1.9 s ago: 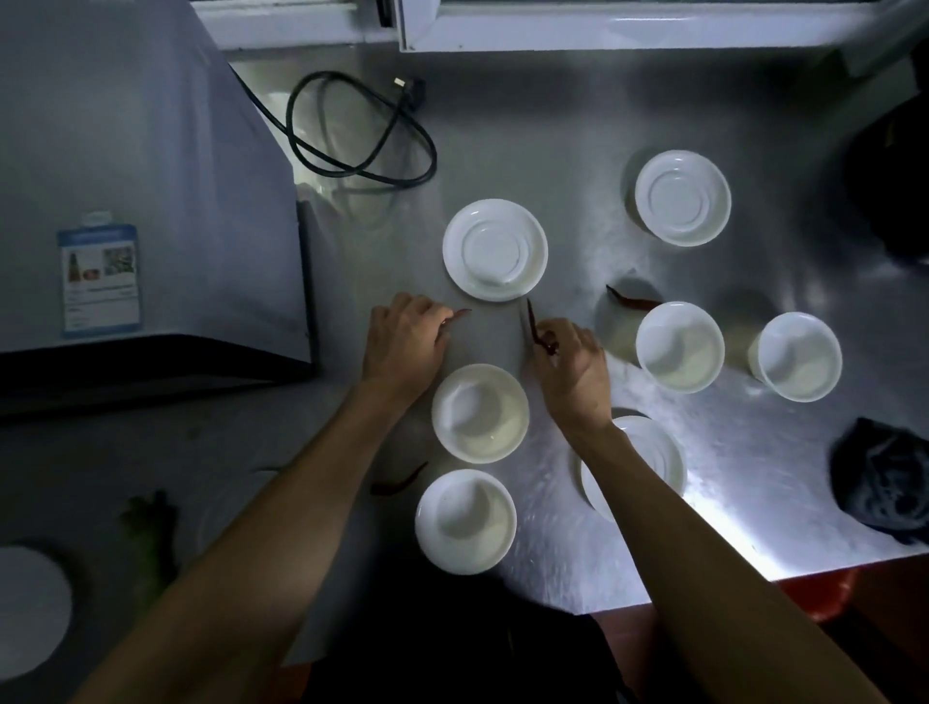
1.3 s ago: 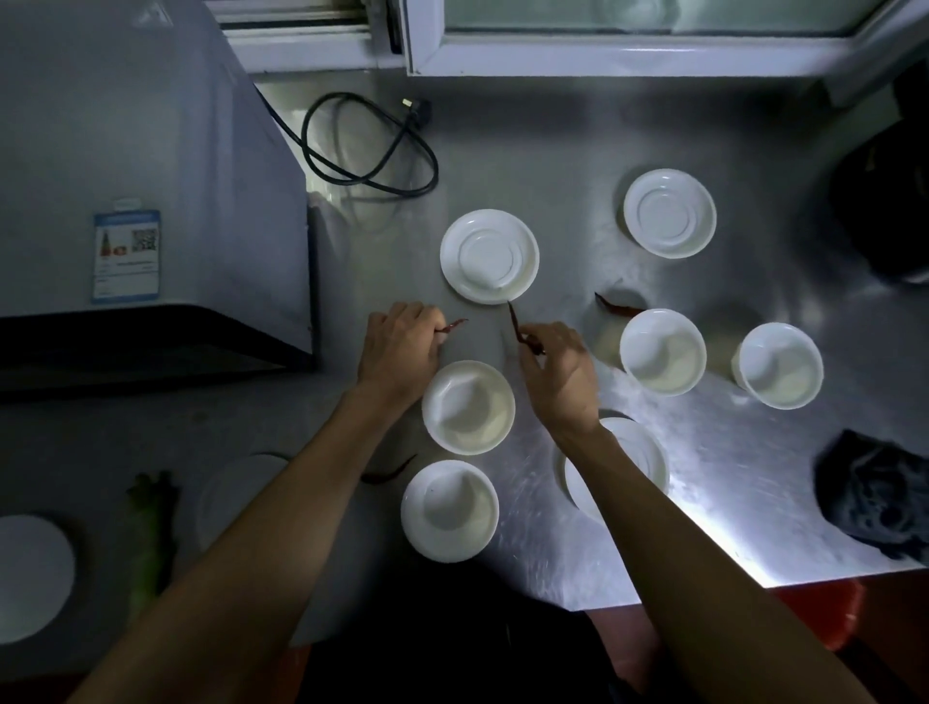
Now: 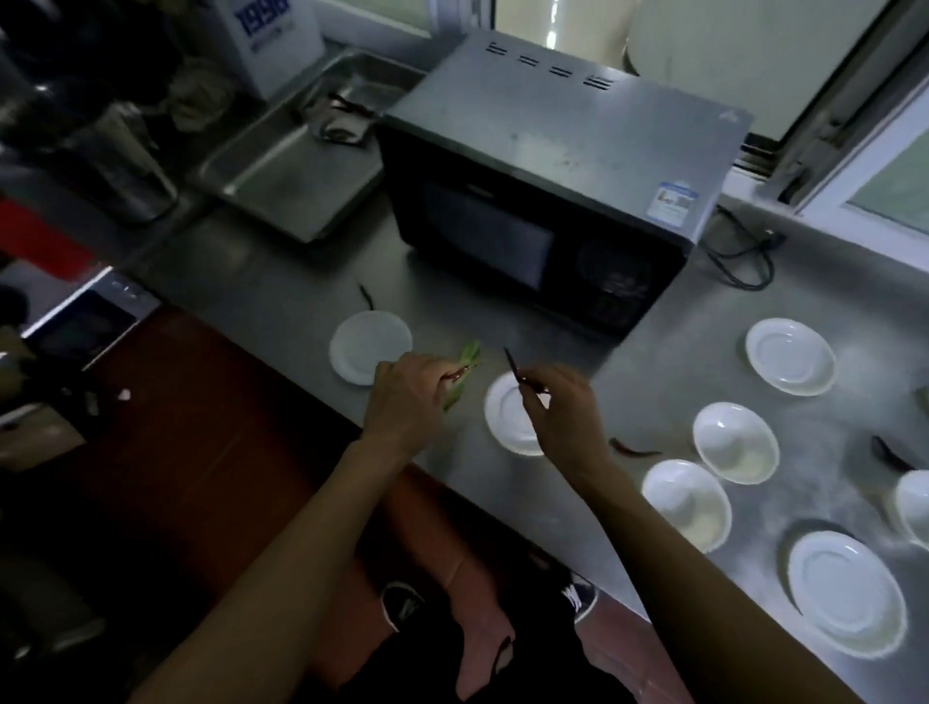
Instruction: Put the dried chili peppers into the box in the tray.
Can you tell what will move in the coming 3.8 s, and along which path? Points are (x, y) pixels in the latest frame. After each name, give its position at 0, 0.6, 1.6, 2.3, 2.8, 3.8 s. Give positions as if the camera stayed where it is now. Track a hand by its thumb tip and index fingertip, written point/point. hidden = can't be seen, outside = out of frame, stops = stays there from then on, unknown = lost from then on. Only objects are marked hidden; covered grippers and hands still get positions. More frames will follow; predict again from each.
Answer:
dried red chili pepper: (457, 373) (222, 350) (263, 180) (308, 93) (339, 101) (322, 108)
dried red chili pepper: (517, 372) (279, 325) (312, 180) (330, 120) (353, 95) (336, 106)
left hand: (443, 381)/(451, 376) (209, 363)/(217, 354) (247, 187)/(260, 184) (292, 98)/(303, 92) (332, 99)/(338, 100) (319, 112)/(322, 107)
right hand: (527, 389)/(520, 377) (292, 338)/(285, 334) (320, 190)/(316, 183) (335, 129)/(333, 122) (357, 102)/(355, 98) (343, 105)/(342, 102)

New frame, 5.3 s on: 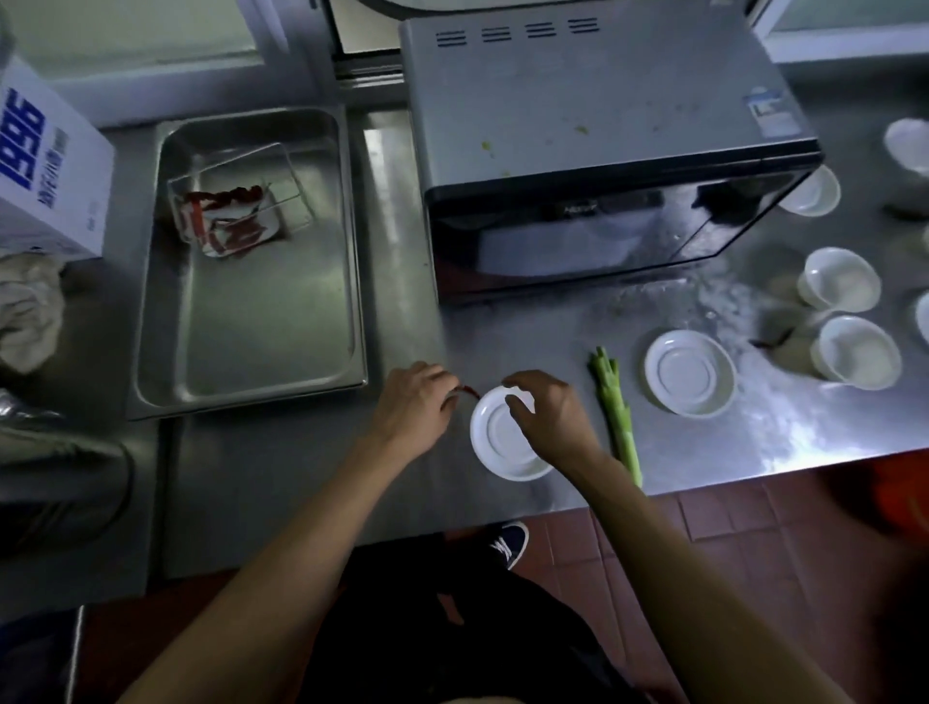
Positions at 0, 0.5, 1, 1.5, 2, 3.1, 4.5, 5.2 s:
dried red chili pepper: (466, 390) (474, 396) (487, 369) (619, 402) (714, 422) (694, 367) (528, 444) (373, 469)
dried red chili pepper: (771, 341) (771, 341) (771, 341) (771, 341) (771, 341) (769, 342) (595, 421) (427, 450)
left hand: (448, 401)/(449, 392) (462, 392)/(466, 386) (467, 367)/(476, 363) (628, 406)/(636, 403) (745, 433)/(753, 432) (715, 360)/(721, 357) (548, 464)/(550, 461) (360, 499)/(363, 495)
right hand: (513, 399)/(507, 384) (528, 416)/(523, 401) (538, 400)/(535, 385) (704, 444)/(701, 426) (826, 470)/(818, 450) (777, 360)/(766, 355) (611, 434)/(596, 428) (432, 461)/(422, 458)

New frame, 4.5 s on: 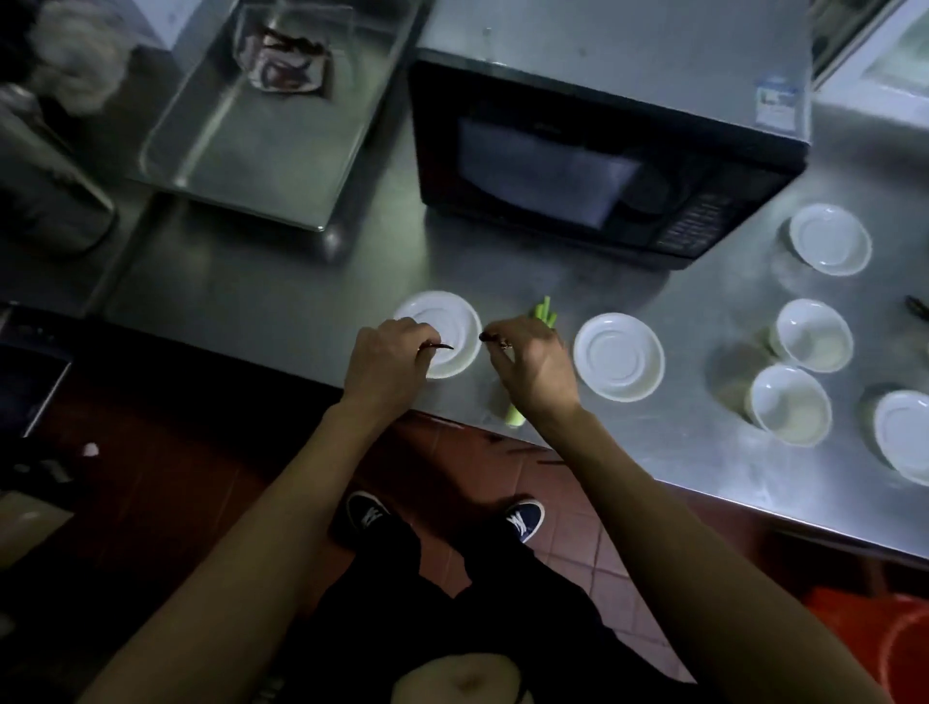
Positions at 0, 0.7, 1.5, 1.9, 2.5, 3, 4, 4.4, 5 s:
dried red chili pepper: (437, 345) (271, 299) (265, 178) (261, 106) (275, 26) (293, 48) hidden hidden hidden
dried red chili pepper: (493, 338) (336, 292) (322, 175) (316, 126) (310, 42) (319, 41) (280, 42) hidden hidden
left hand: (429, 347)/(434, 348) (262, 302)/(266, 301) (256, 183)/(263, 183) (254, 109)/(257, 111) (267, 23)/(273, 24) (281, 42)/(288, 48) (251, 52)/(257, 47) (245, 79)/(256, 81) (348, 178)/(356, 159)
right hand: (495, 346)/(488, 339) (329, 294)/(324, 290) (317, 172)/(312, 167) (308, 118)/(304, 114) (301, 30)/(298, 24) (310, 30)/(307, 27) (288, 32)/(289, 27) (300, 108)/(304, 98) (390, 190)/(398, 173)

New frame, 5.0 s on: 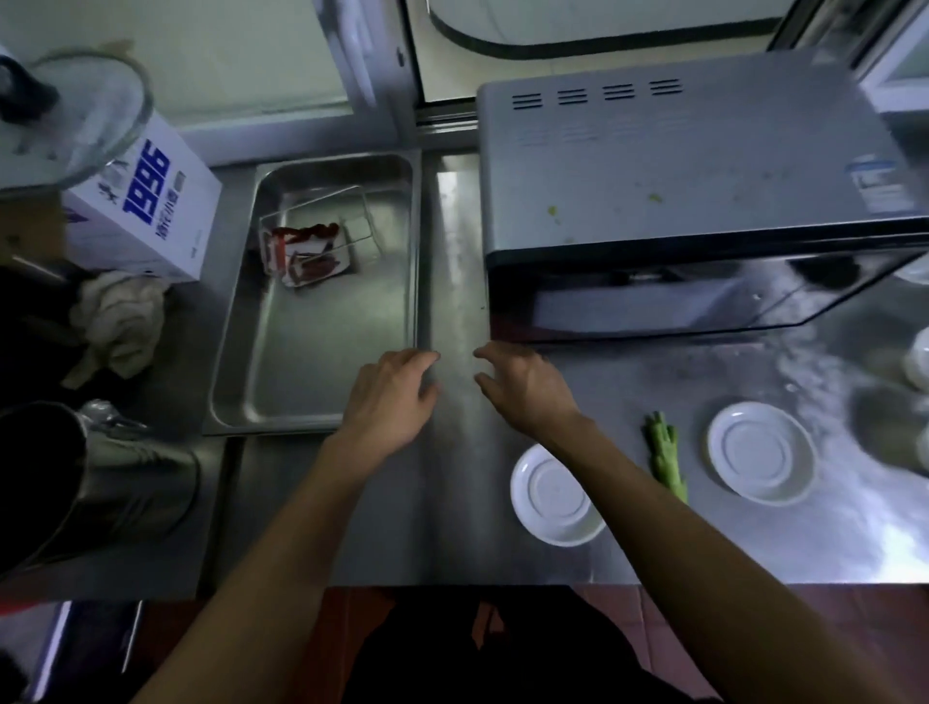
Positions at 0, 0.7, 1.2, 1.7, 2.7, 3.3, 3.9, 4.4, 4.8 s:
left hand: (436, 381)/(433, 354) (546, 455)/(552, 418) (727, 529)/(738, 494) outside outside outside outside outside outside
right hand: (480, 377)/(478, 352) (609, 496)/(618, 463) (816, 598)/(836, 562) outside outside outside outside outside outside

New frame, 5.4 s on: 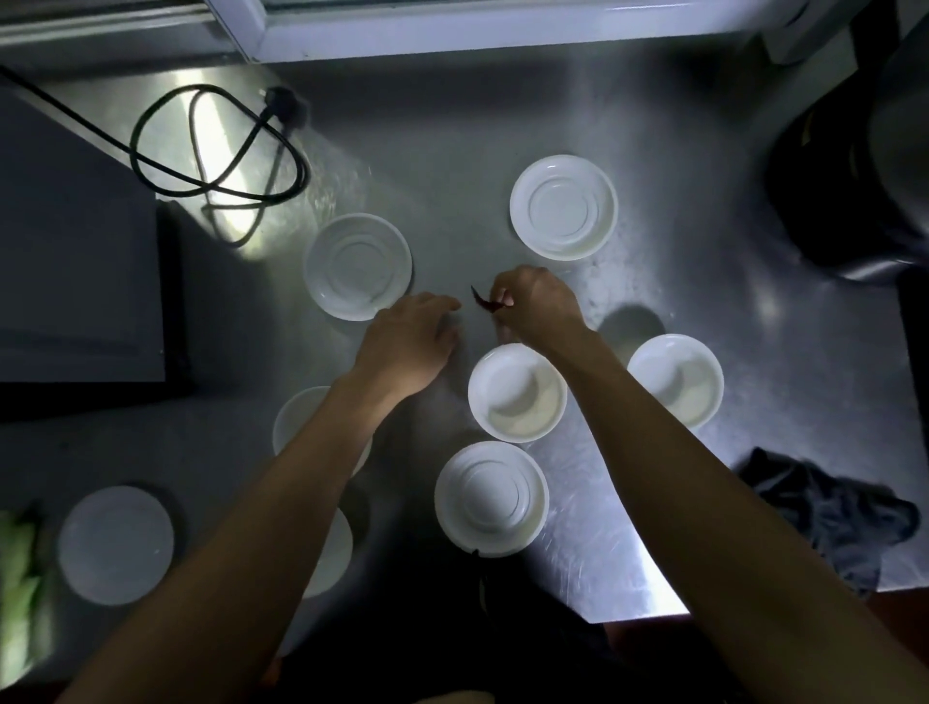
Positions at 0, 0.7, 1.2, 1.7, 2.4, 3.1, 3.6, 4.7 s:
dried red chili pepper: (488, 303) (427, 337) (239, 498) outside outside outside outside outside
left hand: (452, 325)/(454, 304) (372, 381)/(371, 350) (166, 568)/(160, 518) outside outside outside outside outside
right hand: (508, 314)/(496, 306) (437, 350)/(433, 342) (250, 517)/(240, 503) outside outside outside outside outside

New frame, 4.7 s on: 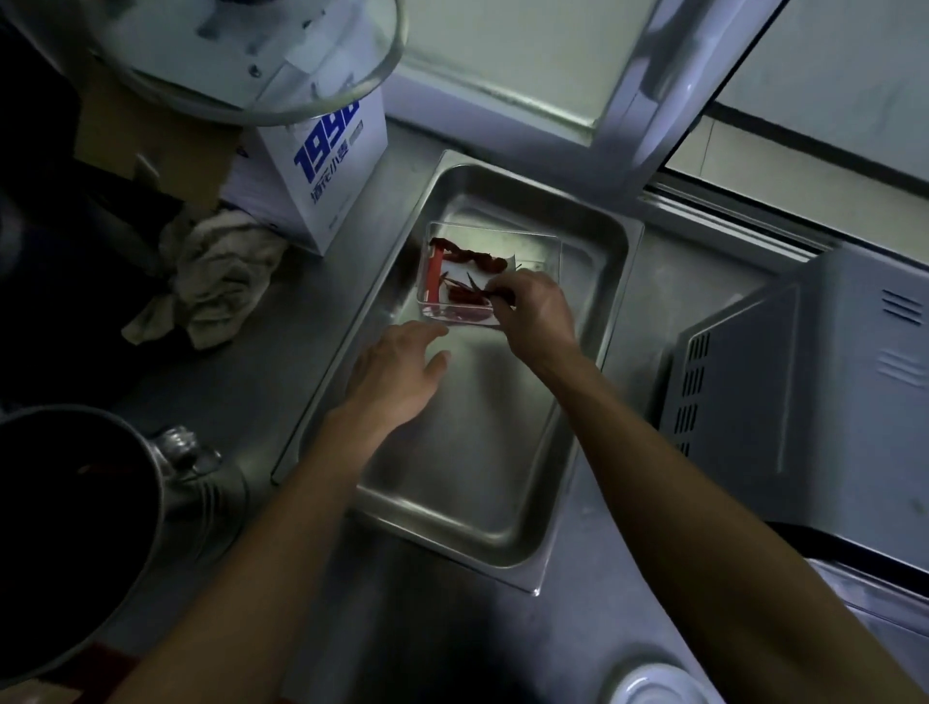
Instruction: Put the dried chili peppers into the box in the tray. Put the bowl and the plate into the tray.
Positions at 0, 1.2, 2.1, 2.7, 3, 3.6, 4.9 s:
left hand: (447, 352)/(445, 324) (503, 430)/(502, 396) outside outside outside outside outside
right hand: (496, 298)/(487, 288) (555, 445)/(552, 420) outside outside outside outside outside

